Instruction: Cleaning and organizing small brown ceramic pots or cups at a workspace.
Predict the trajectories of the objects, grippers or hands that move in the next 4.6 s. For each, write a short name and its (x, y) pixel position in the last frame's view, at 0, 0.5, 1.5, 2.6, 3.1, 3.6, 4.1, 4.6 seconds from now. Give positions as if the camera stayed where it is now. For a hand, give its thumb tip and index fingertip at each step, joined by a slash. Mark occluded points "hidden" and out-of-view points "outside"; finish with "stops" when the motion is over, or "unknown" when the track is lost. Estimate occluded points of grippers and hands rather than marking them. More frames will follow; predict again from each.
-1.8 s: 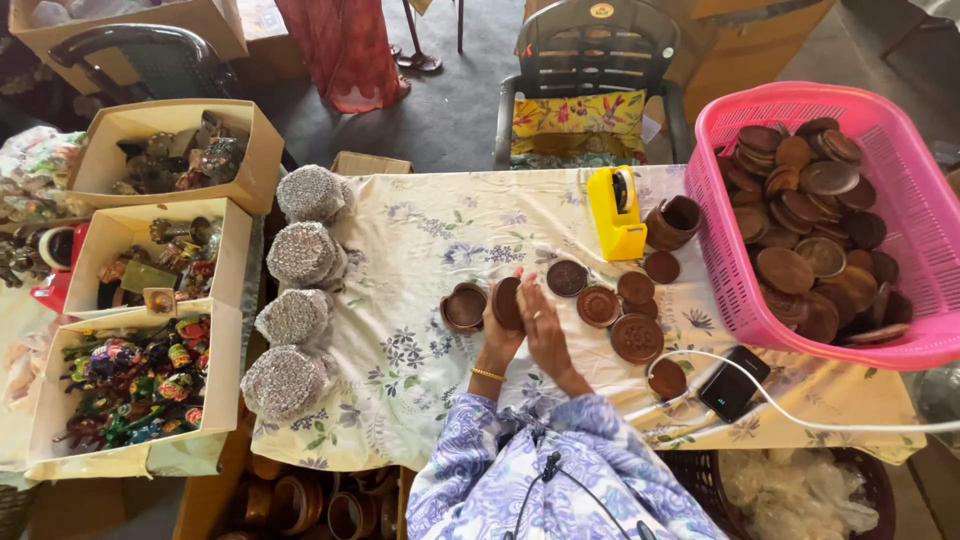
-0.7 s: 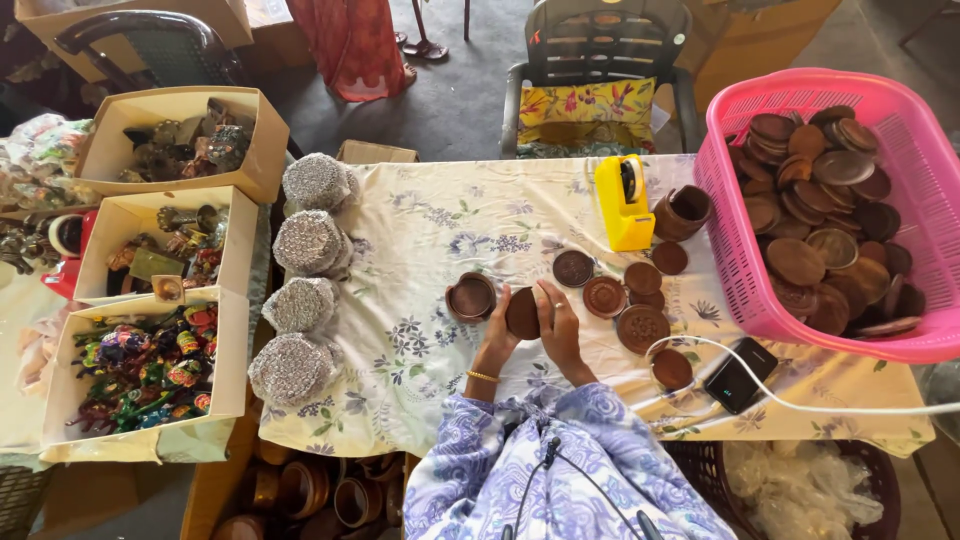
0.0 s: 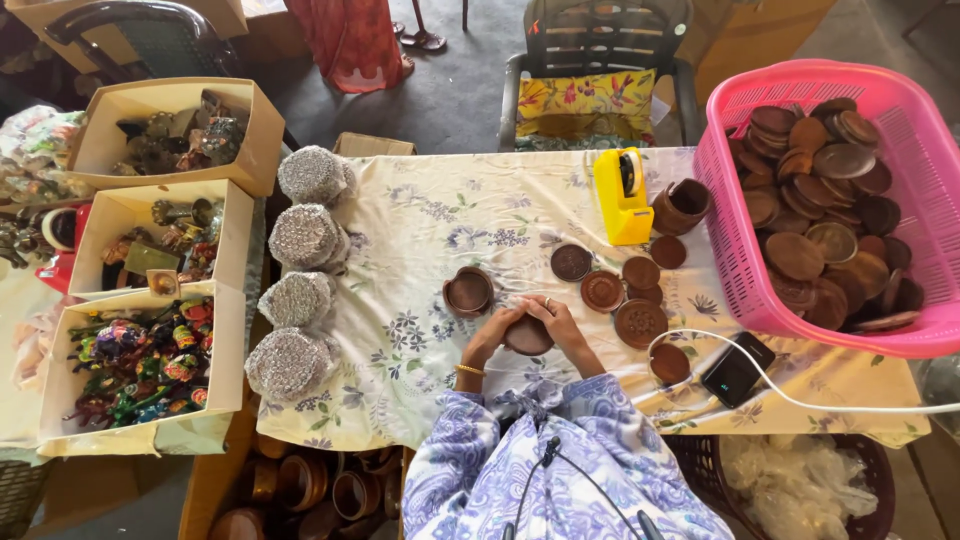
round brown coaster: (528, 333) (537, 316) (527, 295) (520, 300) (521, 295) (522, 298) (518, 307) (521, 319)
left hand: (522, 303)/(529, 324) (523, 304)/(540, 322) (523, 292)/(534, 303) (510, 286)/(521, 285) (512, 284)/(531, 282) (486, 287)/(530, 279) (483, 289)/(528, 289) (515, 295)/(523, 318)
right hand: (530, 303)/(518, 298) (555, 288)/(543, 291) (539, 299)/(557, 275) (534, 302)/(546, 280) (538, 297)/(548, 267) (529, 290)/(528, 262) (531, 290)/(524, 269) (516, 298)/(511, 281)

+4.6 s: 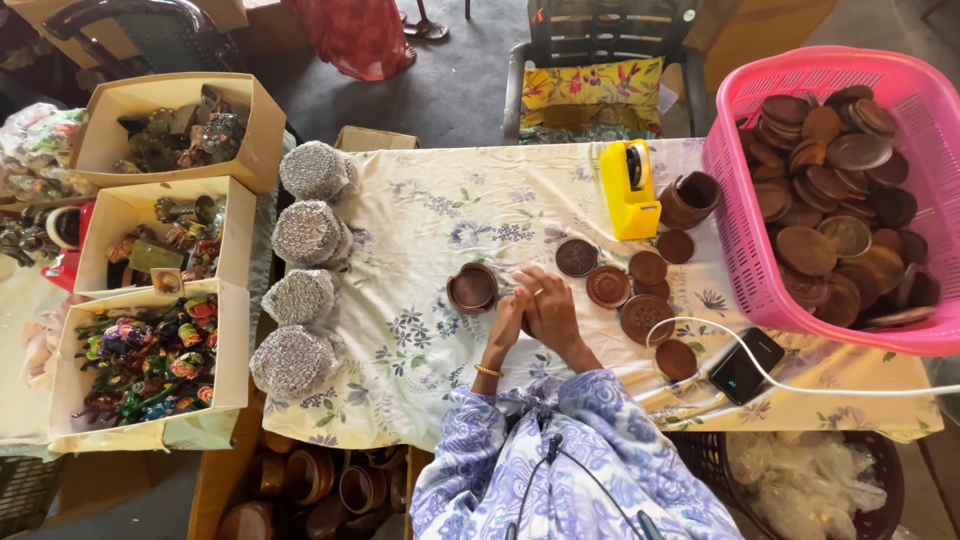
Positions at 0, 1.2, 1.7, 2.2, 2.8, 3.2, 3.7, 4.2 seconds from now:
round brown coaster: (526, 312) (538, 327) (466, 289) (467, 291) (471, 282) stops
round dark brown coaster: (576, 256) (576, 256) (576, 256) (576, 256) (572, 253) (539, 292) (551, 285) (533, 279)
small white wiping cloth: hidden (557, 299) (550, 331) (548, 333) (575, 254) hidden hidden hidden
left hand: (520, 287)/(529, 311) (540, 299)/(543, 316) (479, 307)/(486, 287) (480, 305)/(482, 281) (494, 301)/(486, 276) (516, 295)/(500, 269) (499, 285)/(540, 270) (485, 280)/(517, 267)
right hand: (521, 291)/(516, 274) (547, 294)/(543, 294) (554, 309)/(551, 323) (551, 313)/(548, 323) (557, 263)/(586, 230) (527, 305)/(538, 275) (514, 293)/(515, 262) (502, 314)/(493, 281)

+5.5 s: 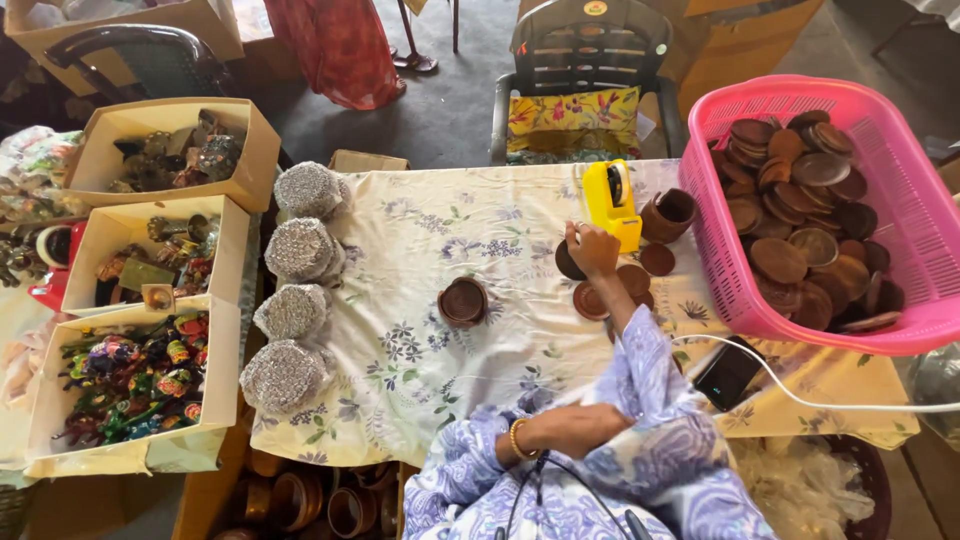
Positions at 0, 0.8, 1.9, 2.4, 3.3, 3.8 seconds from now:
round dark brown coaster: (573, 260) (629, 385) (506, 290) (503, 294) (523, 293) (516, 316)
left hand: (604, 452)/(630, 437) (434, 391)/(420, 367) (466, 282)/(515, 266) (463, 282)/(511, 268) (495, 289)/(514, 274) (505, 297)/(525, 302)
right hand: (569, 222)/(576, 227) (605, 343)/(611, 373) (502, 298)/(507, 263) (514, 290)/(510, 263) (504, 303)/(506, 271) (509, 309)/(503, 286)

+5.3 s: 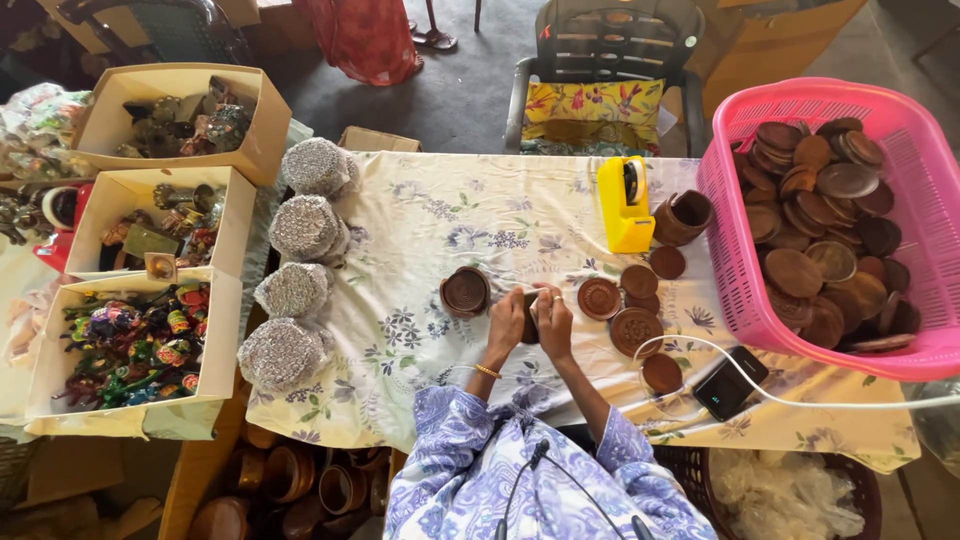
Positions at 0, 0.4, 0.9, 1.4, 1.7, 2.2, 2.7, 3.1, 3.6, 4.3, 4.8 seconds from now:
round dark brown coaster: (530, 318) (535, 294) (538, 295) (541, 291) (536, 300) (533, 304) (541, 319) (546, 318) (537, 331) (538, 320) (540, 316)
small white wiping cloth: (542, 291) hidden hidden hidden (556, 304) (545, 303) (555, 314) (555, 307) (550, 325) (552, 320) (555, 315)
left hand: (520, 287)/(524, 299) (511, 277)/(520, 280) (515, 279)/(525, 290) (514, 280)/(529, 277) (532, 294)/(532, 318) (520, 285)/(521, 305) (533, 299)/(531, 323) (531, 293)/(528, 314) (537, 310)/(541, 327) (534, 303)/(535, 324) (537, 300)/(540, 322)
right hand: (544, 291)/(537, 285) (556, 289)/(553, 280) (563, 288)/(553, 284) (562, 290)/(549, 302) (560, 281)/(558, 303) (555, 279)/(548, 303) (549, 291)/(547, 313) (554, 285)/(544, 301) (545, 300)/(542, 319) (554, 296)/(547, 316) (560, 294)/(555, 314)

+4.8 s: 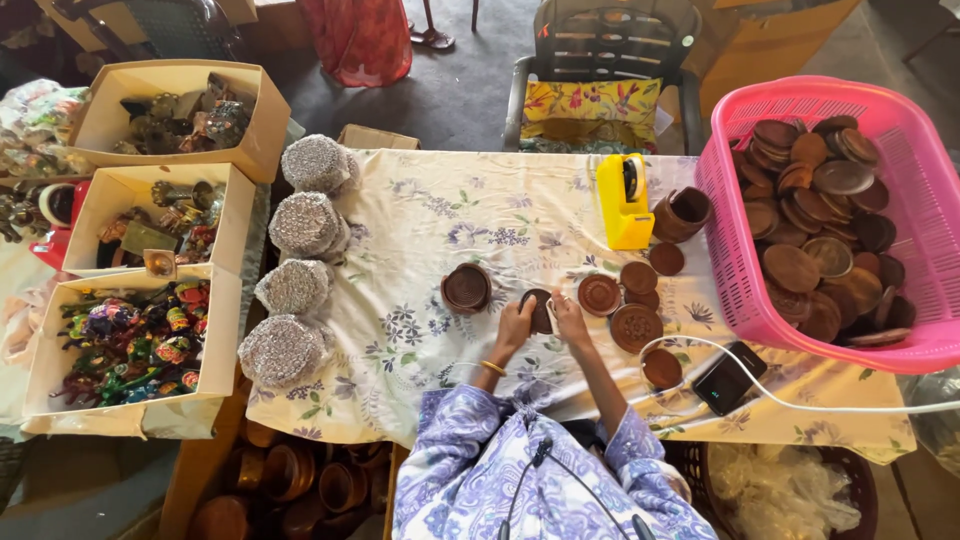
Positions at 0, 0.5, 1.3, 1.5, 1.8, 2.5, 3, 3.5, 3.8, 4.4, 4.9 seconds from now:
round dark brown coaster: (537, 310) (535, 313) (537, 315) (540, 305) (533, 304) (541, 319) (535, 336) (534, 334) (532, 308) (538, 335) (516, 292)
small white wiping cloth: (552, 310) (550, 315) (549, 313) (555, 306) (546, 307) (551, 312) (549, 327) (548, 327) (545, 310) (552, 327) (527, 316)
left hand: (534, 295)/(537, 316) (533, 300)/(536, 316) (527, 294)/(529, 319) (533, 291)/(541, 312) (522, 290)/(534, 307) (533, 299)/(536, 318) (532, 312)/(535, 328) (533, 310)/(533, 329) (522, 291)/(528, 305) (536, 310)/(536, 329) (501, 291)/(509, 296)
right hand: (557, 289)/(552, 309) (556, 294)/(546, 307) (554, 290)/(550, 312) (565, 287)/(557, 304) (557, 288)/(548, 305) (554, 292)/(545, 308) (542, 305)/(532, 318) (542, 304)/(537, 324) (555, 290)/(548, 310) (543, 304)/(535, 320) (533, 306)/(529, 307)

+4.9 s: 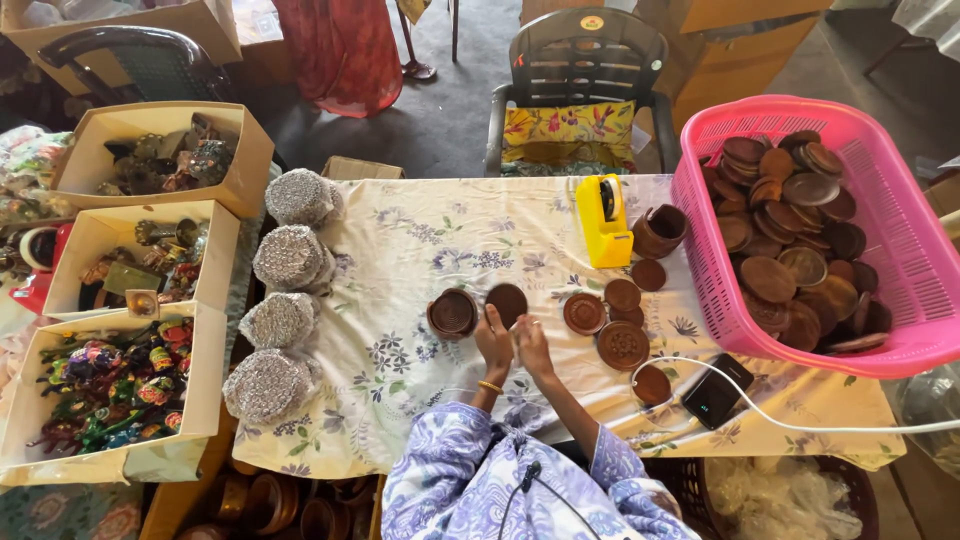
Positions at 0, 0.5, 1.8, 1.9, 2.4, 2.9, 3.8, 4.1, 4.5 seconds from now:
round dark brown coaster: (506, 305) (525, 304) (511, 299) (511, 312) (503, 292) (495, 302) (505, 301) (504, 313) (493, 305)
small white wiping cloth: (518, 328) (521, 297) (514, 296) (520, 292) (507, 290) (511, 304) (511, 290) stops
left hand: (490, 304)/(499, 309) (497, 302)/(516, 314) (488, 301)/(505, 312) (491, 303)/(512, 314) (480, 296)/(498, 311) (472, 293)/(484, 311) (481, 299)/(509, 304) (482, 302)/(508, 312) (473, 300)/(494, 307)
right hand: (523, 318)/(519, 319) (503, 319)/(509, 308) (504, 314)/(499, 303) (520, 299)/(518, 285) (502, 313)/(499, 296) (520, 320)/(506, 312) (513, 309)/(506, 285) (505, 315)/(500, 288) (498, 318)/(504, 287)

